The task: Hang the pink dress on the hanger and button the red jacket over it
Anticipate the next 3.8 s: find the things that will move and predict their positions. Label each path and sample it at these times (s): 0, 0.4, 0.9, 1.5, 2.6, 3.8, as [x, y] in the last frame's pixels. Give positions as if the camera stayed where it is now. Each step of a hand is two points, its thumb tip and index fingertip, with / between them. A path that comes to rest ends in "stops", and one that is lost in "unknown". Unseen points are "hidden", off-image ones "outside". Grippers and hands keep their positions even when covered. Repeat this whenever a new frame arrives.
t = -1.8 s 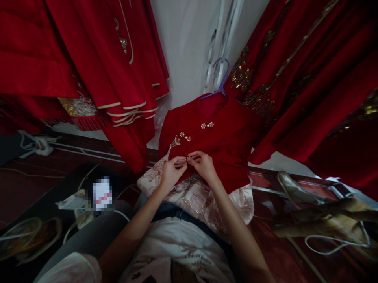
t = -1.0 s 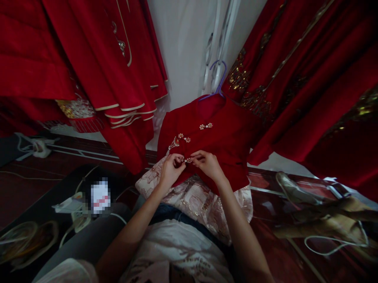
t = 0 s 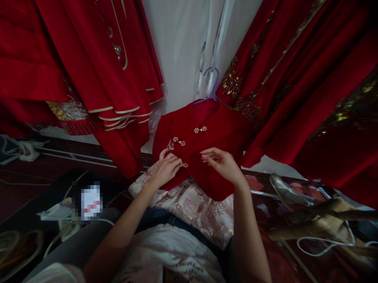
red jacket with flower clasps: [200, 148] [200, 147] [200, 147] [201, 147] [202, 148] [209, 120]
pink brocade dress: [190, 203] [190, 203] [190, 203] [190, 203] [190, 203] [197, 181]
left hand: [182, 165]/[183, 167] [180, 143]/[181, 140] [182, 143]/[182, 142] [191, 134]/[192, 133] [201, 128]/[199, 127] [182, 118]/[184, 116]
right hand: [205, 157]/[201, 154] [208, 156]/[204, 154] [207, 157]/[204, 154] [207, 157]/[204, 155] [209, 129]/[207, 121] [244, 114]/[246, 122]

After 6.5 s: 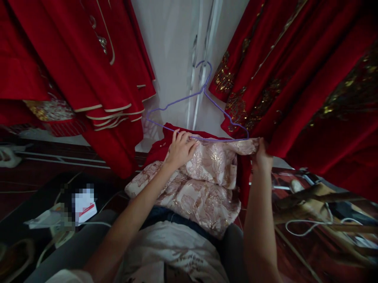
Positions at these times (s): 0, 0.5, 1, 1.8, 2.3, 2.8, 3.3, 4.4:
red jacket with flower clasps: [198, 135] [198, 135] [198, 135] [198, 135] [198, 135] [198, 135] [198, 135] [156, 150]
left hand: [197, 145]/[195, 144] [194, 146]/[193, 145] [195, 146]/[193, 145] [202, 145]/[199, 145] [149, 126]/[151, 128] [147, 125]/[151, 127] [164, 105]/[165, 113] [163, 128]/[162, 132]

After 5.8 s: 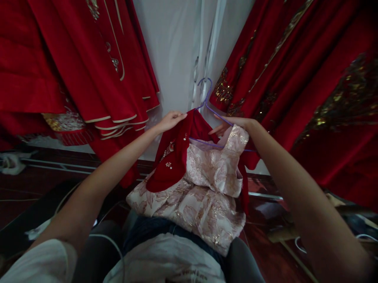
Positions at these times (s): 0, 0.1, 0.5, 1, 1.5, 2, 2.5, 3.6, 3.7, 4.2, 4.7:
red jacket with flower clasps: [183, 141] [184, 141] [188, 137] [192, 130] [201, 132] [201, 131] [200, 133] [203, 151] [203, 152] [201, 152] [198, 151]
left hand: [184, 115]/[182, 121] [183, 115]/[182, 114] [191, 121]/[185, 117] [185, 122]/[185, 120] [183, 123]/[182, 119] [183, 123]/[182, 120] [191, 120]/[183, 120] [184, 137]/[183, 118] [181, 143]/[180, 127] [193, 140]/[195, 135] [193, 142]/[193, 140]

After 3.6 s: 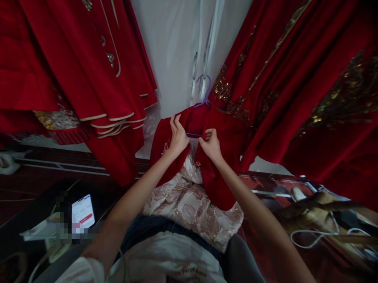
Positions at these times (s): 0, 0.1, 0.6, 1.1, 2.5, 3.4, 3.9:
left hand: [183, 136]/[181, 117] [179, 142]/[179, 126] [192, 139]/[194, 134] [191, 141]/[191, 138] [196, 140]/[195, 140] [198, 144]/[197, 144] [181, 143]/[194, 149]
right hand: [200, 139]/[206, 134] [202, 141]/[207, 136] [196, 143]/[199, 138] [196, 142]/[199, 135] [198, 137]/[199, 131] [205, 157]/[211, 141] [194, 161]/[193, 149]

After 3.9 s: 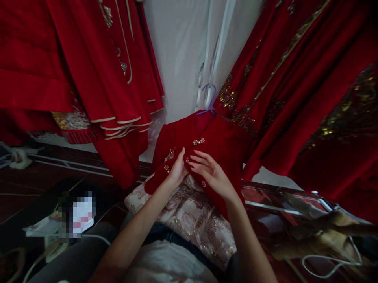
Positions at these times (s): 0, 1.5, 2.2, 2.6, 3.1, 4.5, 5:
left hand: [185, 148]/[197, 154] [179, 158]/[171, 153] [178, 153]/[176, 150] [178, 152]/[175, 150] [177, 153]/[176, 150] [177, 169]/[179, 163] [179, 171]/[182, 163]
right hand: [196, 166]/[196, 154] [202, 164]/[205, 156] [180, 149]/[183, 146] [180, 150]/[181, 147] [181, 150]/[180, 148] [190, 176]/[192, 169] [192, 174]/[194, 166]

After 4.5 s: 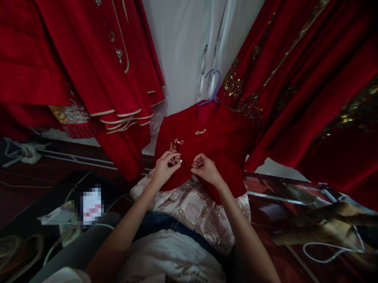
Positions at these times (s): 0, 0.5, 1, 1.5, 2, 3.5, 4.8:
left hand: [180, 163]/[182, 156] [182, 164]/[185, 157] [181, 164]/[182, 163] [182, 165]/[183, 164] [183, 165]/[182, 161] [184, 168]/[184, 163] [188, 164]/[186, 163]
right hand: [193, 169]/[195, 162] [196, 167]/[197, 160] [187, 164]/[188, 160] [189, 164]/[187, 159] [188, 163]/[185, 159] [215, 151]/[213, 148] [207, 158]/[204, 157]

